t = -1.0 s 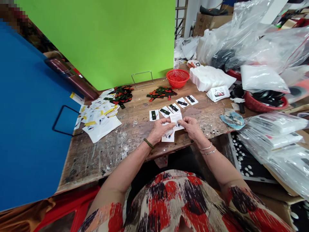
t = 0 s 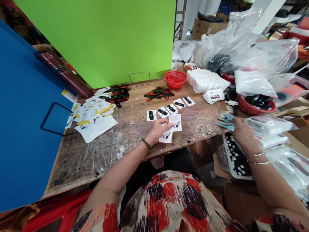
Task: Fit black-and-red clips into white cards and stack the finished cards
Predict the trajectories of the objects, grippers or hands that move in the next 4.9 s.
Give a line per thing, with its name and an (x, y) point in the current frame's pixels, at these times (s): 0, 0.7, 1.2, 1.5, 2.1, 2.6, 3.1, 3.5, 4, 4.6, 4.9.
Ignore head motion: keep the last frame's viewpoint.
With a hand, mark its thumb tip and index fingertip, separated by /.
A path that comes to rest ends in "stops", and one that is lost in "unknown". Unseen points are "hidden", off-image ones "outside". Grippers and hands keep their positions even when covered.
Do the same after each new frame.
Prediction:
white printed card: (175, 122) (180, 120) (195, 112) stops
white printed card: hidden hidden (170, 116) (169, 116) (171, 116) (174, 117) (182, 116) stops
white printed card: hidden hidden hidden hidden hidden hidden hidden hidden hidden (162, 126) (171, 121)
black-and-red clip: hidden hidden hidden (172, 92) (196, 102) hidden hidden hidden hidden (193, 113) (193, 113)
black-and-red clip: hidden hidden hidden hidden hidden hidden hidden (168, 94) (181, 106) (182, 111) (182, 113)
left hand: (175, 125)/(170, 125) (172, 123)/(166, 123) (171, 117)/(165, 119) (169, 116)/(165, 119) (172, 117)/(166, 119) (175, 119)/(170, 120) (165, 117)/(162, 119) (164, 116)/(162, 118) (165, 116)/(162, 117) (160, 115)/(158, 116) (155, 114)/(152, 115)
right hand: (233, 125)/(229, 120) (180, 119)/(179, 120) (195, 106)/(197, 101) (173, 94)/(173, 94) (195, 106)/(199, 103) (177, 114)/(178, 115) (177, 105)/(178, 102) (170, 94)/(169, 93) (185, 106)/(186, 109) (162, 126)/(167, 124) (175, 120)/(177, 121)

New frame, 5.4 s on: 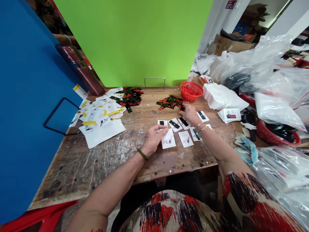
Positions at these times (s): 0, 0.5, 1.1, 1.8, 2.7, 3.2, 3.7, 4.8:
white printed card: (168, 139) (169, 138) (175, 140) (172, 142) stops
white printed card: hidden hidden (157, 131) (155, 133) (156, 130) (161, 133) (158, 139) (167, 140)
black-and-red clip: (182, 108) (186, 126) (186, 132) (185, 139) stops
black-and-red clip: hidden hidden hidden (183, 105) (176, 124) (171, 136) (172, 139) hidden
left hand: (170, 129)/(166, 129) (171, 129)/(166, 128) (164, 129)/(161, 128) (159, 130)/(158, 127) (159, 130)/(157, 126) (160, 133)/(160, 129) (152, 138)/(156, 135) (164, 143)/(163, 141)
right hand: (180, 112)/(182, 107) (191, 128)/(188, 128) (177, 137)/(180, 137) (184, 106)/(183, 105) (181, 126)/(180, 126) (172, 144)/(169, 141) (174, 143)/(173, 141) (165, 139)/(167, 140)

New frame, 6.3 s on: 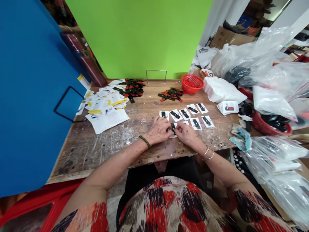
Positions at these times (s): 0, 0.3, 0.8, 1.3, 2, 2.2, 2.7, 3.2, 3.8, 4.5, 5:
bunch of small red plastic pieces: hidden hidden hidden hidden (189, 75) (190, 73) (188, 73) (190, 74) (195, 82) (191, 103) (193, 111)
left hand: (172, 131)/(170, 131) (176, 118)/(175, 119) (190, 84)/(191, 81) (188, 84)/(190, 82) (189, 77)/(189, 76) (190, 74)/(190, 73) (189, 73)/(188, 71) (191, 68)/(192, 67) (196, 74)/(200, 75) (192, 101)/(191, 98) (197, 109)/(196, 108)
right hand: (178, 130)/(177, 131) (177, 129)/(177, 130) (200, 85)/(197, 84) (192, 84)/(190, 83) (190, 82)/(189, 83) (191, 76)/(189, 77) (189, 78)/(190, 77) (193, 75)/(190, 74) (199, 80)/(198, 78) (203, 107)/(203, 107) (193, 106)/(193, 108)

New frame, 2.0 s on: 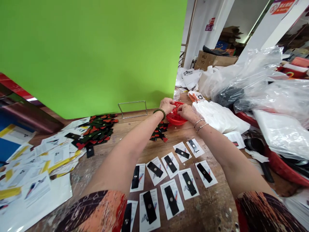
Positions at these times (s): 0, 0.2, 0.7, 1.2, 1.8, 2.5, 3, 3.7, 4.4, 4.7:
bunch of small red plastic pieces: (175, 104) (175, 103) (173, 104) (175, 106) (181, 121) (180, 156) (183, 175) (172, 177) (169, 183) (180, 199)
left hand: (175, 107)/(175, 106) (176, 104)/(175, 103) (174, 103)/(172, 102) (175, 99)/(176, 99) (180, 110)/(185, 113) (180, 151)/(177, 149) (188, 170)/(186, 170) (174, 173)/(172, 171) (172, 181)/(170, 178) (188, 202)/(180, 184)
right hand: (178, 113)/(176, 113) (177, 106)/(175, 108) (175, 108)/(175, 107) (179, 106)/(176, 104) (186, 117)/(185, 115) (200, 149)/(199, 149) (182, 163)/(183, 163) (184, 153)/(187, 152) (178, 159)/(178, 159) (179, 196)/(183, 193)

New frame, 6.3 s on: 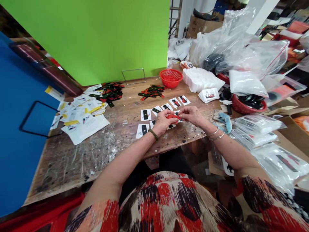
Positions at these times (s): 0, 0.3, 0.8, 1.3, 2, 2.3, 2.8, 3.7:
bunch of small red plastic pieces: (172, 117) (168, 117) (168, 120) (166, 119) (153, 113) (153, 114) (155, 114) (154, 120)
left hand: (179, 120)/(174, 115) (177, 119)/(173, 115) (172, 114)/(168, 115) (168, 114)/(167, 113) (161, 116)/(156, 109) (163, 117)/(158, 108) (159, 119)/(156, 109) (160, 117)/(158, 114)
right hand: (177, 116)/(179, 116) (179, 112)/(179, 112) (181, 113)/(179, 114) (172, 108)/(171, 109) (160, 113)/(162, 112) (159, 115)/(162, 110) (160, 117)/(158, 116) (168, 119)/(168, 120)

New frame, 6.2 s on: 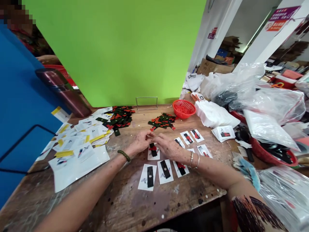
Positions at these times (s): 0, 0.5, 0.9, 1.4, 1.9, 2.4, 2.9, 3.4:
small red plastic piece: hidden hidden (181, 110) (179, 113) (151, 174) (153, 180) stops
small red plastic piece: hidden hidden hidden (182, 116) (170, 170) (168, 174) (168, 179) (168, 179)
left hand: (152, 139)/(155, 138) (180, 113)/(180, 113) (179, 111)/(179, 111) (181, 117)/(179, 114) (153, 168)/(151, 166) (153, 177)/(155, 177) (148, 178)/(150, 170) (93, 171)/(88, 159)
right hand: (157, 143)/(152, 141) (180, 112)/(181, 110) (182, 108)/(182, 108) (178, 114)/(179, 113) (167, 168)/(168, 166) (166, 178)/(163, 173) (181, 199)/(178, 191) (181, 199)/(180, 189)

